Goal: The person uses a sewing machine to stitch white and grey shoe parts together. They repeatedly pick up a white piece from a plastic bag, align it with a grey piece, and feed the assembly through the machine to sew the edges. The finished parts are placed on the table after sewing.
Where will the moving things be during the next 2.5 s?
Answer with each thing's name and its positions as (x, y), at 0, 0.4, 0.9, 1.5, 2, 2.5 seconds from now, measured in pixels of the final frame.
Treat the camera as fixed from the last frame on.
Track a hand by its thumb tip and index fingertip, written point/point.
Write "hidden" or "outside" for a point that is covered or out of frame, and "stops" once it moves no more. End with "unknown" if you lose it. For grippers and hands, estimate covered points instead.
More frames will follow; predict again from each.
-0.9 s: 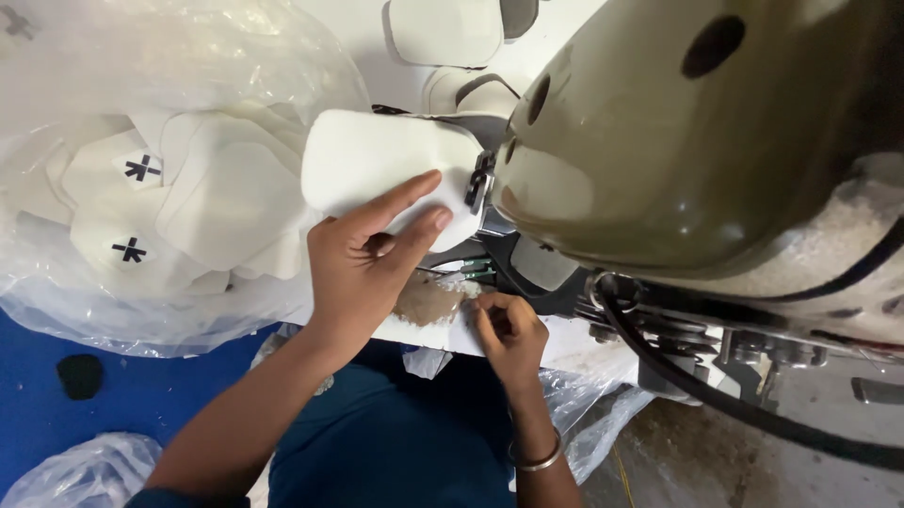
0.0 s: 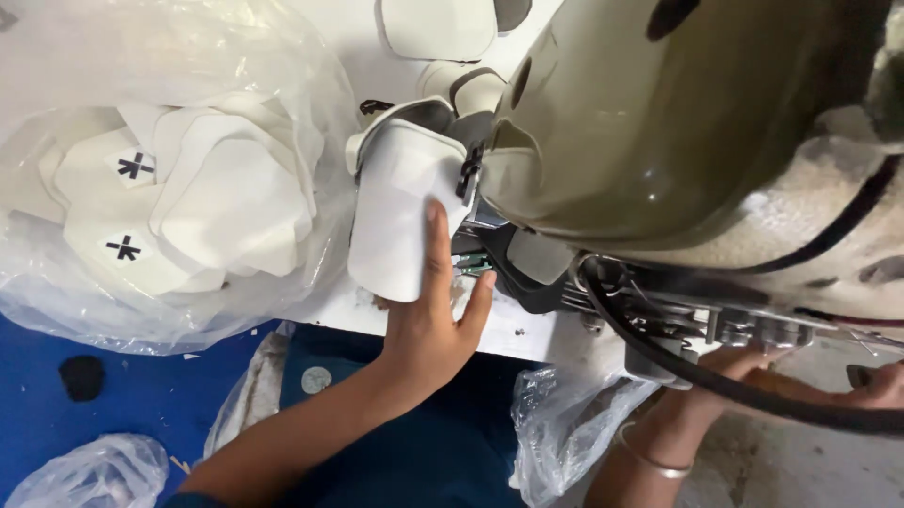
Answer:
white and grey shoe part assembly: (403, 209) (410, 171) (411, 160) (452, 174) stops
dark grey shoe piece: (538, 257) (538, 257) (542, 254) (546, 250) (549, 369) (485, 429)
white shoe piece: (233, 207) (233, 207) (233, 207) (233, 207) (258, 215) (247, 253)
left hand: (489, 277)/(431, 210) (447, 254)/(432, 207) (453, 141)/(462, 106) (328, 331)/(330, 313) (262, 259)/(198, 221) (265, 298)/(227, 263)

